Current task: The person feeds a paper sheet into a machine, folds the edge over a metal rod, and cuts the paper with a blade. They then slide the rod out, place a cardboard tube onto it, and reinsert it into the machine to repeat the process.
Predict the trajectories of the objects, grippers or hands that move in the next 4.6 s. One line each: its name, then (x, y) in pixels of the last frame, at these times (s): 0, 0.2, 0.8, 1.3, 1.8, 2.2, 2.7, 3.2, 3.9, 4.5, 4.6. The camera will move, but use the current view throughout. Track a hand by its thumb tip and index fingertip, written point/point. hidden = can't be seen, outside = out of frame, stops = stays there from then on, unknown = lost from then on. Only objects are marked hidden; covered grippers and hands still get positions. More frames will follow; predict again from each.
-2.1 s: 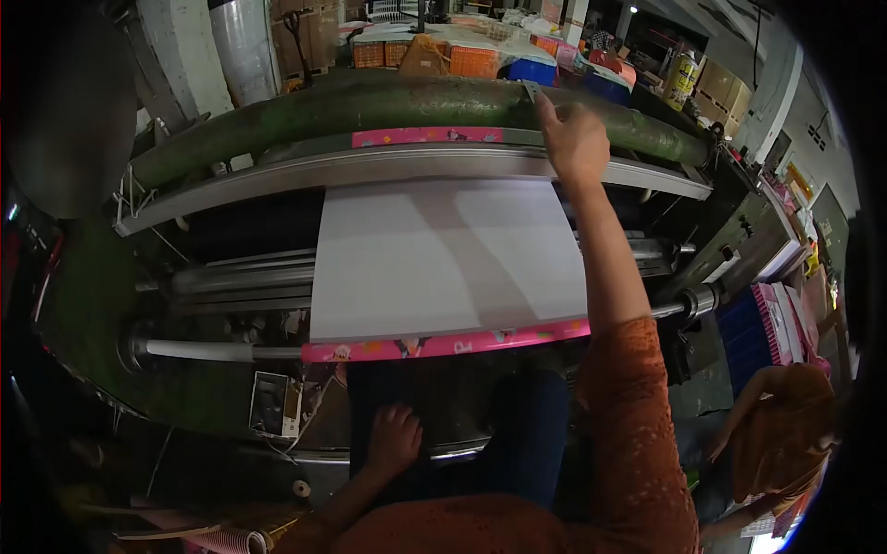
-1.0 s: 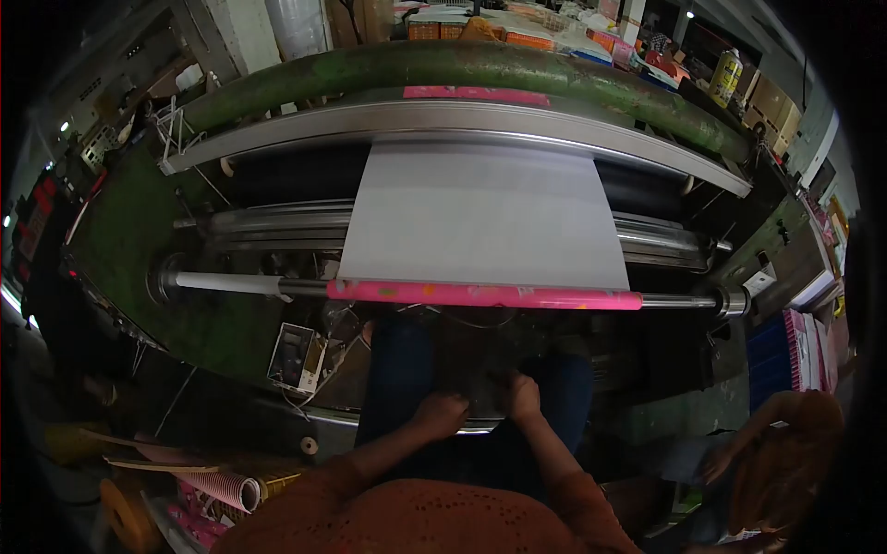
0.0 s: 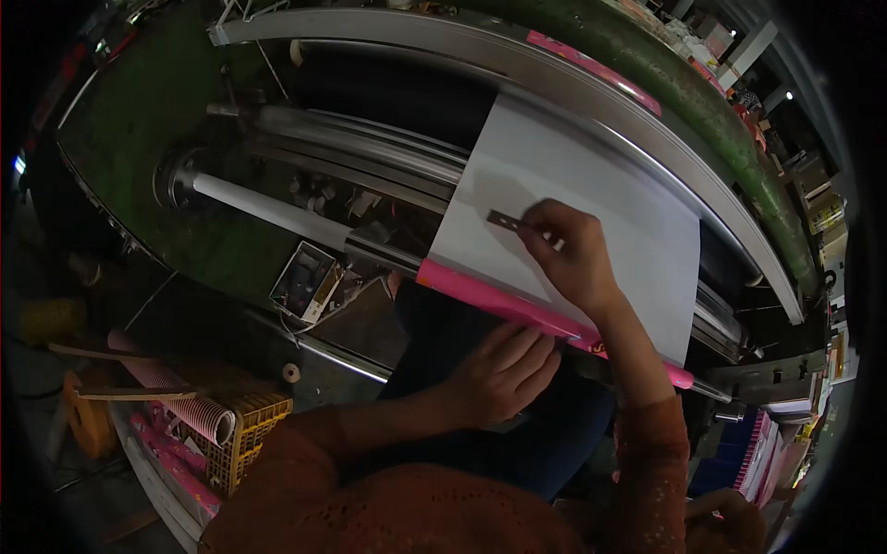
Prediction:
small metal cutting blade: (510, 223) (466, 198) (644, 326) (716, 396) (750, 348) (777, 296) (763, 157) stops
white-backed wrapping paper sheet: (575, 215) (575, 215) (575, 215) (575, 215) (575, 215) (575, 215) (582, 217) (581, 233) (591, 215) (589, 222) (588, 226)
pink wrapping paper roll: (557, 325) (549, 322) (584, 330) (699, 384) (768, 421) (752, 506) hidden hidden hidden hidden hidden
left hand: (542, 383)/(551, 359) (530, 342)/(531, 301) (508, 325)/(519, 298) (620, 359)/(630, 349) (736, 407)/(749, 394) (588, 395)/(592, 387) (500, 267)/(498, 261) (477, 309)/(481, 315) (553, 361)/(567, 343) (576, 341)/(565, 316) (585, 331)/(568, 310)
right hand: (526, 232)/(527, 228) (477, 203)/(478, 199) (578, 261)/(580, 261) (711, 405)/(716, 404) (633, 475)/(632, 476) (769, 304)/(765, 308) (568, 383)/(556, 383) (651, 378)/(650, 387) (675, 337)/(681, 330) (606, 340)/(624, 339) (609, 335)/(626, 338)

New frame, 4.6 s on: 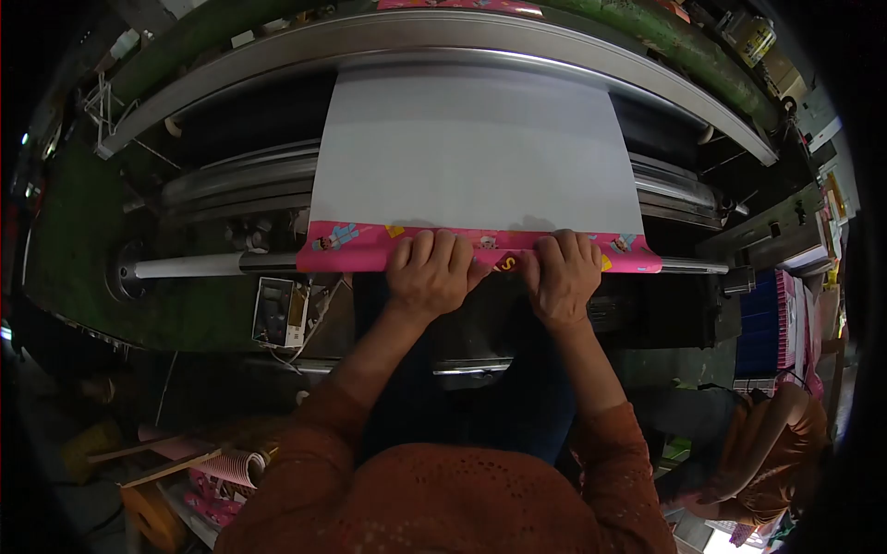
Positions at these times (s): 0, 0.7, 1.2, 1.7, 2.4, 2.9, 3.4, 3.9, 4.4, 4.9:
small metal cutting blade: outside outside outside outside (443, 264) (514, 346) (514, 341) (431, 278) (311, 187) hidden
pink wrapping paper roll: (481, 253) (487, 270) (492, 267) (489, 254) (489, 254) (489, 254) (489, 254) (489, 254) (427, 261) (467, 254)
left hand: (487, 256)/(458, 241) (508, 236)/(499, 193) (505, 256)/(494, 201) (477, 329)/(478, 303) (438, 310)/(444, 300) (454, 340)/(448, 326) (461, 341)/(454, 333) (458, 332)/(453, 324) (400, 279)/(375, 241) (386, 281)/(380, 248)
right hand: (521, 249)/(542, 245) (535, 196)/(538, 172) (514, 136)/(529, 112) (537, 125)/(560, 96) (464, 279)/(471, 270) (513, 348)/(515, 343) (517, 350)/(519, 342) (489, 298)/(489, 294) (337, 184)/(338, 181) (455, 183)/(458, 183)

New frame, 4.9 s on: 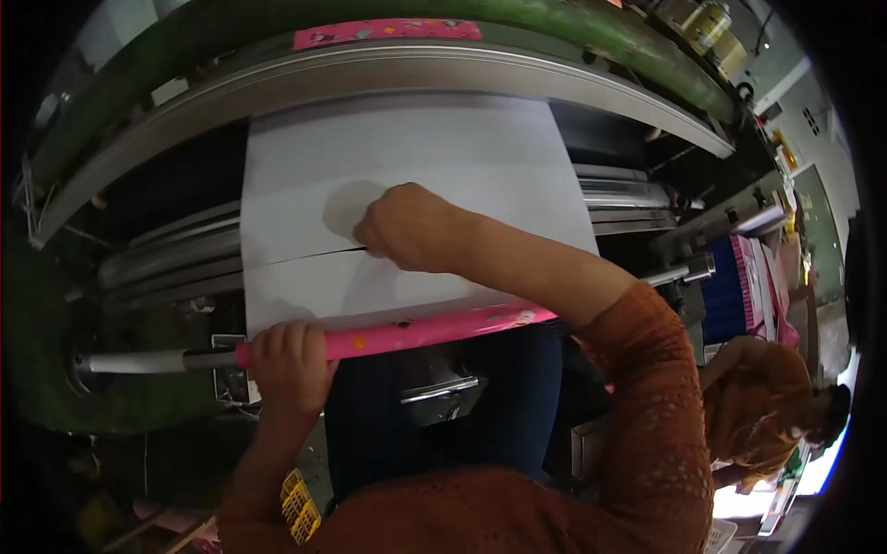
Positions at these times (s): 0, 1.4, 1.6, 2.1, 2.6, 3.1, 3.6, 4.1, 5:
small metal cutting blade: hidden (686, 120) outside outside outside outside hidden hidden hidden
white-backed wrapping paper sheet: (409, 180) (409, 180) (409, 180) (411, 181) (411, 219) (399, 180) (407, 186) (405, 190) (410, 199)
pink wrapping paper roll: (409, 332) (768, 417) hidden hidden hidden hidden hidden hidden hidden
pink wrapping paper roll: hidden hidden hidden hidden hidden (413, 299) (427, 307) (424, 311) (432, 320)
left hand: (332, 357)/(318, 329) (497, 369)/(495, 355) (388, 343)/(384, 339) (306, 312)/(301, 297) (298, 376)/(303, 363) (377, 390)/(369, 363) (418, 341)/(398, 316) (451, 318)/(429, 309) (444, 323)/(429, 289)
right hand: (387, 244)/(390, 242) (679, 126)/(672, 136) outside (566, 266)/(555, 260) (589, 316)/(588, 327) (570, 268)/(576, 259) (470, 324)/(486, 308) (462, 309)/(484, 298) (467, 241)/(476, 206)

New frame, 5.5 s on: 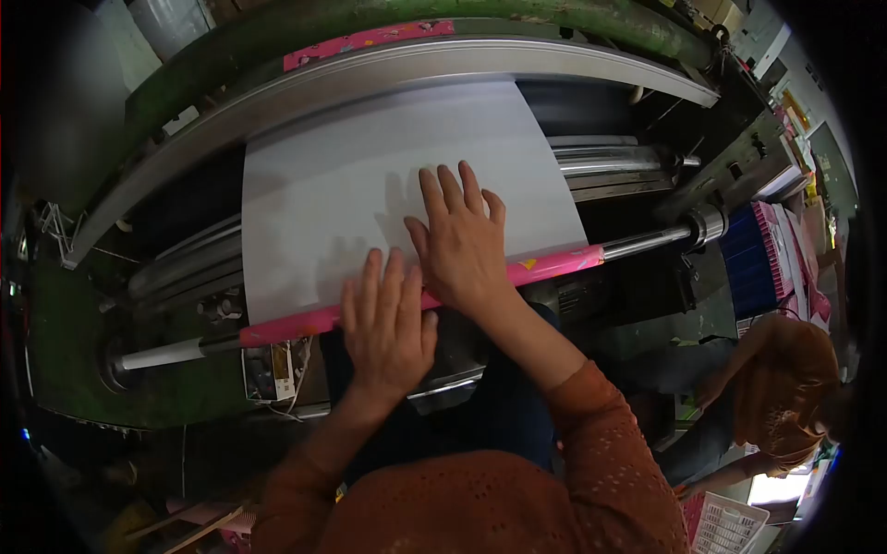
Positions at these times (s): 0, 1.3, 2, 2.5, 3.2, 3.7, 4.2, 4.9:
small metal cutting blade: hidden (373, 337) (451, 359) (462, 363) (249, 263) (426, 241) (639, 230) (684, 243)
white-backed wrapping paper sheet: (399, 191) (395, 172) stops
pink wrapping paper roll: (427, 296) (423, 279) (423, 279) (423, 279) (352, 315) (373, 304) (579, 262) (767, 298)
left hand: (432, 311)/(408, 271) (399, 358)/(405, 348) (431, 362)/(424, 348) (426, 361)/(422, 353) (352, 339)/(321, 313) (356, 334)/(328, 312) (474, 292)/(473, 277) (615, 323)/(620, 308)
right hand: (412, 218)/(421, 171) (400, 337)/(402, 329) (458, 360)/(458, 355) (468, 369)/(469, 362) (263, 257)/(263, 252) (371, 232)/(377, 229) (652, 247)/(657, 243) (686, 262)/(681, 263)

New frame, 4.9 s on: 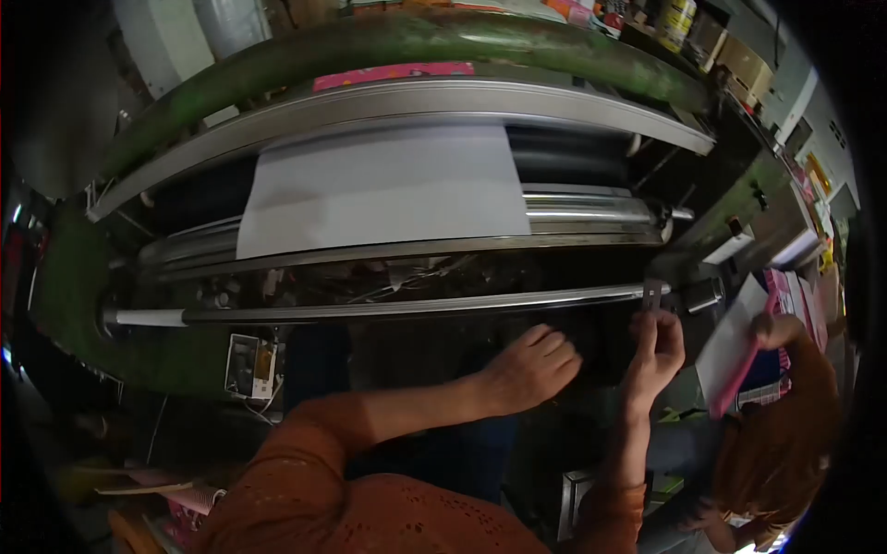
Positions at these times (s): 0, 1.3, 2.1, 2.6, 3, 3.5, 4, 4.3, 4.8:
small metal cutting blade: (651, 295) (431, 20) (431, 20) (431, 20) (431, 20) (431, 20) (431, 20) (431, 20) (322, 104)
white-backed wrapping paper sheet: (384, 187) (380, 223) (379, 203) (383, 206) (386, 222) (390, 216) (387, 217) (387, 205) (387, 205)
pink wrapping paper roll: hidden hidden (377, 301) (380, 309) (385, 319) (385, 319) (384, 316) (377, 309) (377, 309)
left hand: (563, 373)/(570, 358) (259, 335)/(271, 344) (353, 329)/(338, 298) (349, 301)/(336, 297) (348, 285)/(335, 284) (345, 270)/(330, 232) (339, 246)/(323, 216) (363, 383)/(361, 372) (356, 373)/(358, 375)
right hand: (649, 314)/(645, 316) (506, 325)/(507, 334) (427, 278)/(423, 261) (371, 298)/(387, 296) (370, 283)/(385, 287) (371, 244)/(377, 217) (403, 252)/(416, 216) (423, 196)/(433, 174) (327, 123)/(333, 129)

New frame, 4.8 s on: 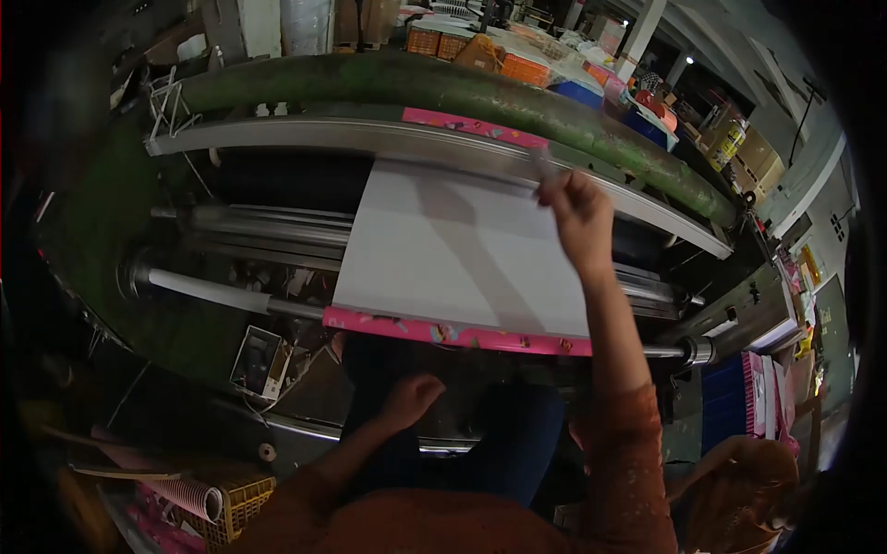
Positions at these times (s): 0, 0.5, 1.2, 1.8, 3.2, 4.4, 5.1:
small metal cutting blade: (545, 169) (475, 412) (470, 421) (400, 278) (633, 343) (588, 136) hidden
pink wrapping paper roll: (467, 337) (467, 337) (467, 337) (467, 337) (486, 344) (495, 347) (483, 336)
left hand: (438, 393)/(437, 395) (451, 409)/(447, 401) (441, 411)/(436, 408) (440, 395)/(438, 385) (400, 345)/(405, 318) (431, 348)/(416, 328) (424, 355)/(408, 327)
right hand: (543, 186)/(543, 192) (476, 420)/(476, 416) (475, 428)/(477, 426) (419, 285)/(419, 283) (634, 352)/(641, 348) (583, 153)/(583, 170) (467, 350)/(480, 325)

